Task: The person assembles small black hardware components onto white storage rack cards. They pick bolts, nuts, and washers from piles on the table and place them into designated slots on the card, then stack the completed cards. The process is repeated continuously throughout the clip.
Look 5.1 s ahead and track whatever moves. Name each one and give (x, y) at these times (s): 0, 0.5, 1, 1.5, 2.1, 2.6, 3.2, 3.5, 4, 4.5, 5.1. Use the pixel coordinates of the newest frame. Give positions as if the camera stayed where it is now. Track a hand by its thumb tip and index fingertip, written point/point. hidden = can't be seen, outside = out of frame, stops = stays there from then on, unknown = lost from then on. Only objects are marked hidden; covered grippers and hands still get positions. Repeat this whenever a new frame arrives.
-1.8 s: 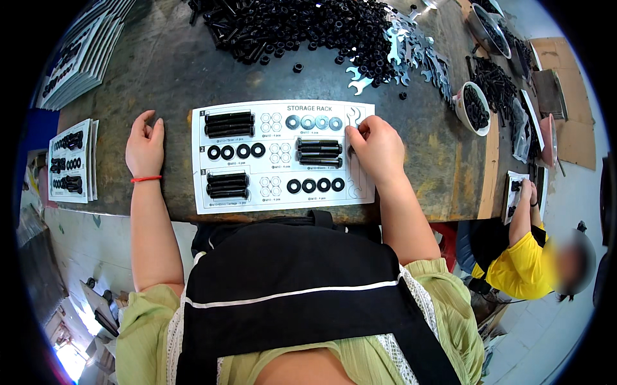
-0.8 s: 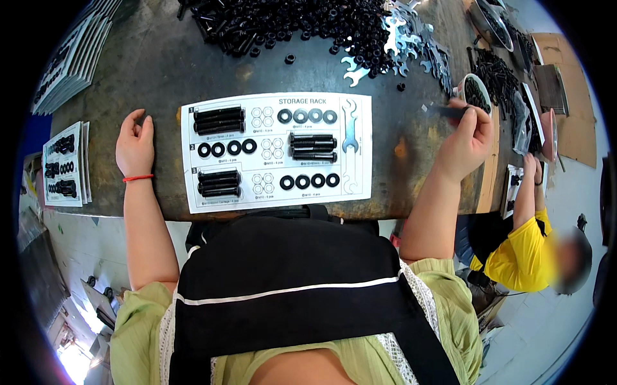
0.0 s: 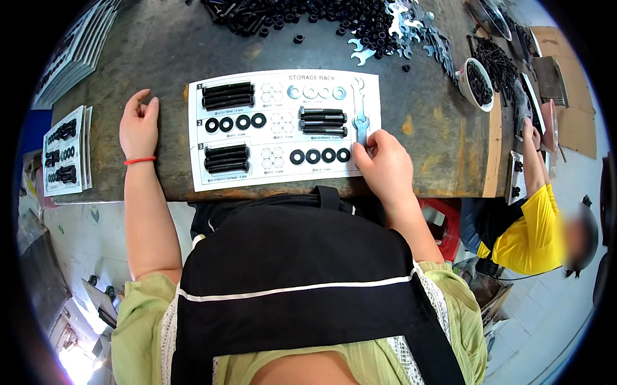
small silver wrench: (362, 142) (363, 157) stops
pair of black nuts: hidden hidden hidden (281, 48) (273, 55) (260, 54) (285, 62) (281, 60) (269, 168) (266, 173) (266, 173)
pair of black nuts: hidden hidden hidden (296, 48) (306, 59) (303, 44) (301, 63) (296, 60) (279, 167) (277, 173) (277, 173)
left hand: (154, 101)/(148, 94) (213, 141)/(195, 108) (273, 42)/(266, 27) (280, 53)/(279, 41) (271, 52)/(268, 52) (259, 57)/(262, 40) (276, 70)/(284, 52) (276, 70)/(270, 55) (260, 180)/(261, 160) (292, 44)/(281, 27) (299, 47)/(299, 23)
right hand: (359, 147)/(372, 148) (371, 159)/(380, 137) (329, 36)/(339, 24) (299, 56)/(297, 41) (307, 61)/(303, 54) (302, 44)/(306, 42) (301, 74)/(298, 59) (296, 69)/(298, 52) (286, 178)/(280, 162) (325, 37)/(329, 23) (320, 26)/(315, 17)

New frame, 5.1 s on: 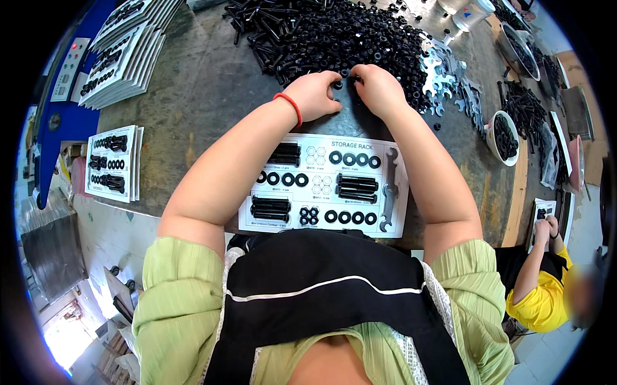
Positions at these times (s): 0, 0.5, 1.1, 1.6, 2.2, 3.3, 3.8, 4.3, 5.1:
white storage rack card: (322, 184) (322, 184) (322, 184) (322, 184) (322, 184) (322, 184) (319, 183) (292, 208) (206, 222)
pair of black nuts: (336, 84) (336, 103) (321, 179) (316, 186) stops
pair of black nuts: (355, 80) (358, 104) (330, 180) (326, 187) stops
pair of black nuts: hidden hidden hidden hidden (352, 103) (311, 149) stops
pair of black nuts: hidden hidden hidden (372, 97) (358, 104) (322, 149) stops
left hand: (338, 106)/(339, 81) (330, 113)/(329, 96) (311, 195)/(314, 177) (327, 88)/(327, 73) (336, 114)/(328, 104) (287, 177)/(287, 153) (251, 245)/(253, 252) (234, 251)/(245, 255) (172, 291)/(176, 286)
right hand: (357, 84)/(353, 75) (358, 114)/(356, 98) (330, 197)/(329, 178) (370, 102)/(372, 94) (344, 116)/(349, 101) (337, 159)/(339, 138) (386, 142)/(384, 137) (354, 159)/(353, 159) (236, 146)/(233, 146)

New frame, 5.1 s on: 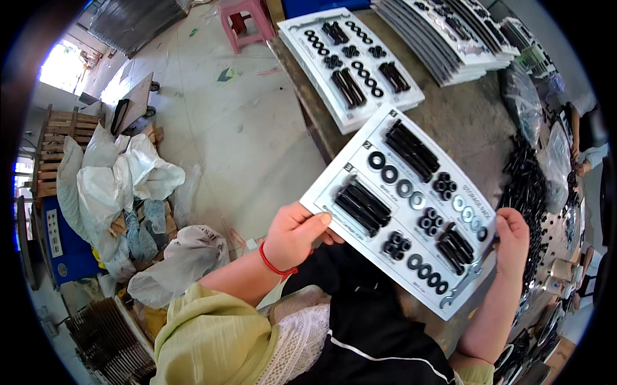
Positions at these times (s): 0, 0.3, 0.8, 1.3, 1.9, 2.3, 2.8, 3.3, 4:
white storage rack card: (416, 214) (383, 126) (352, 65) (352, 68) (382, 45) stops
white storage rack card: (477, 383) (477, 383) (477, 383) (477, 383) (477, 383) (486, 371) (458, 363) (468, 334) (455, 265)
left hand: (325, 216)/(339, 220) (294, 97)/(302, 104) (290, 32)/(294, 42) (284, 34)/(279, 42) (319, 12)/(302, 9) (491, 151)/(495, 118) (527, 267)/(545, 251) (474, 317)/(495, 303) (463, 206)/(469, 188)
right hand: (498, 218)/(495, 214) (469, 140)/(465, 141) (422, 79)/(418, 80) (443, 100)/(442, 94) (498, 296)/(502, 290) (496, 359)/(496, 364) outside (475, 375)/(475, 373) (473, 321)/(482, 316)

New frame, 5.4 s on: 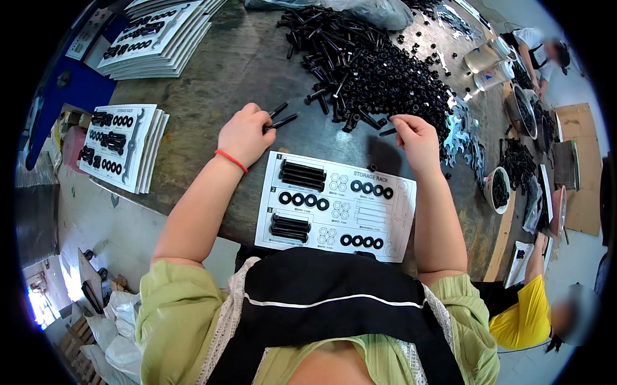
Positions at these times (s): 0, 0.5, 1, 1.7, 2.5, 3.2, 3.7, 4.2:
pair of long black bolts: (279, 117) (264, 127) (373, 214) (372, 207) stops
pair of long black bolts: (389, 129) (359, 112) (446, 207) (377, 206) stops
small silver wrench: hidden hidden hidden hidden (457, 135) (396, 193) (394, 196) (395, 198)
left hand: (270, 131)/(266, 127) (256, 143)/(250, 140) (362, 221)/(358, 218) (365, 218)/(366, 200) (259, 154)/(252, 137) (240, 154)/(232, 142) stops
right hand: (394, 120)/(389, 119) (363, 125)/(368, 124) (446, 220)/(450, 218) (384, 224)/(391, 205) (462, 141)/(462, 145) (395, 215)/(407, 211) (402, 211)/(414, 209) (467, 151)/(465, 153)

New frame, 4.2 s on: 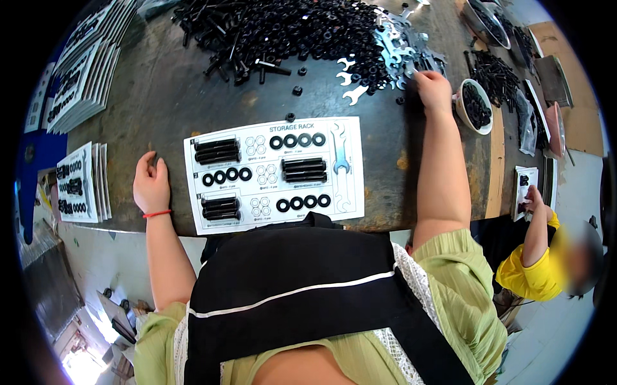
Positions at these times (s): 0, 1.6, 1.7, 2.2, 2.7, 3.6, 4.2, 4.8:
small silver wrench: (416, 76) (343, 190) stops
pair of black nuts: hidden hidden hidden (287, 92) (293, 106) (299, 101) (256, 215) (254, 208)
pair of black nuts: hidden hidden hidden (321, 54) (317, 96) (310, 98) (266, 212) (264, 206)
left hand: (160, 161)/(153, 154) (281, 142)/(273, 118) (291, 128)/(282, 110) (289, 102)/(285, 87) (295, 115)/(286, 108) (292, 113)/(288, 98) (250, 223)/(247, 209) (339, 108)/(339, 89)
right hand: (415, 73)/(416, 77) (317, 114)/(322, 101) (303, 100)/(306, 87) (317, 62)/(319, 53) (317, 103)/(316, 91) (311, 110)/(308, 93) (273, 221)/(268, 206) (369, 95)/(381, 90)

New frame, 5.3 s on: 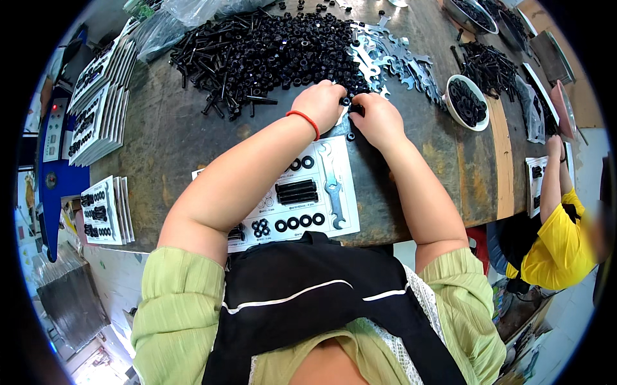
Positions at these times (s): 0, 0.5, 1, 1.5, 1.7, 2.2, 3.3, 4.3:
pair of black nuts: (344, 101) (297, 124) (293, 133) (247, 203) (256, 211) (254, 209) hidden hidden
pair of black nuts: (357, 109) (354, 132) (347, 139) (294, 181) (260, 212) (261, 207) hidden hidden
left hand: (339, 107)/(340, 98) (300, 126)/(296, 117) (292, 141)/(290, 125) (251, 204)/(244, 192) (257, 214)/(254, 200) (259, 192)/(256, 168) (366, 112)/(364, 102) (364, 91)/(362, 91)
right hand: (356, 113)/(356, 105) (359, 127)/(361, 126) (349, 147)/(348, 132) (303, 185)/(304, 164) (275, 212)/(274, 200) (361, 145)/(365, 130) (377, 110)/(379, 103) (378, 114)/(380, 107)

